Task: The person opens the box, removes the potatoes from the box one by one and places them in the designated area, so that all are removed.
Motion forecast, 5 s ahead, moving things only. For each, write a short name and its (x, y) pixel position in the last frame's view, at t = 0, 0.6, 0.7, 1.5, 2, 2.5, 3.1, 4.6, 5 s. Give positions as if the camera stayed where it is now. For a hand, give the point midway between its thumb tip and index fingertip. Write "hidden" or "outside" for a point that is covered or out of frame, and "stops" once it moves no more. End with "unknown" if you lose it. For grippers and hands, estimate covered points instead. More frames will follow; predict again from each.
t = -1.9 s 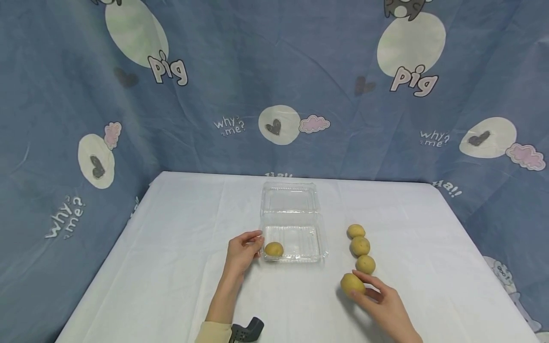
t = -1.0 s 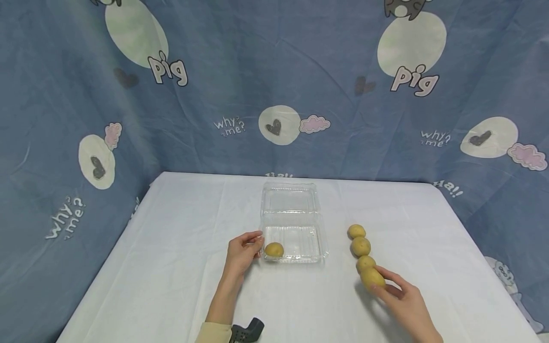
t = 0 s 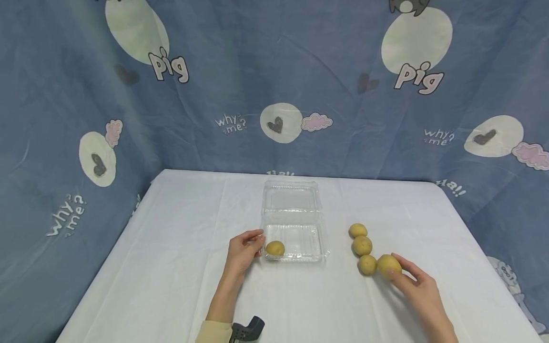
yellow potato: (389, 266) (387, 256) (387, 255) (382, 252) stops
right hand: (381, 259) (380, 249) (379, 248) (375, 244) (373, 246) (376, 242) (377, 243) (371, 266) (359, 269)

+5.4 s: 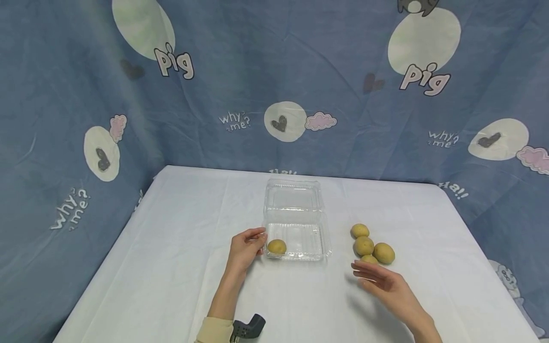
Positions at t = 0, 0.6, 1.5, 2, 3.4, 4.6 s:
yellow potato: (276, 247) (276, 247) (276, 247) (276, 247) (276, 247) (284, 239)
right hand: (348, 271) (334, 265) (305, 246) (289, 240) (268, 243) (272, 237)

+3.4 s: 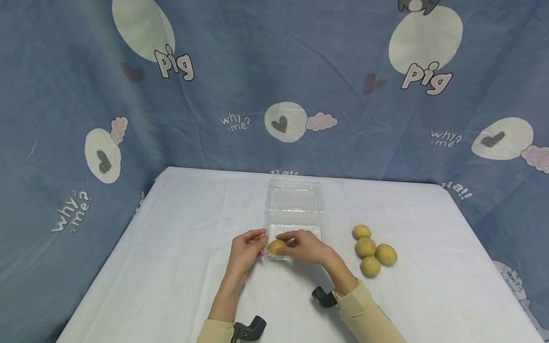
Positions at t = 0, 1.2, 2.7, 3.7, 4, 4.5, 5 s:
yellow potato: (277, 248) (285, 240) (297, 234) (317, 238) (322, 241) (340, 244) (358, 253)
right hand: (269, 244) (272, 238) (285, 230) (305, 234) (310, 238) (328, 241) (349, 249)

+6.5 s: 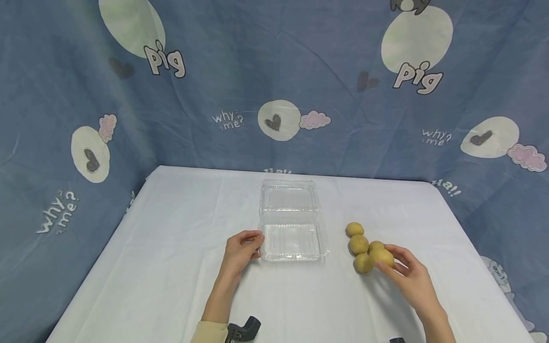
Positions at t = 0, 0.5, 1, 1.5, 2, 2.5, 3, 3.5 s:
right hand: (371, 251) (372, 254) (373, 256) (377, 257) stops

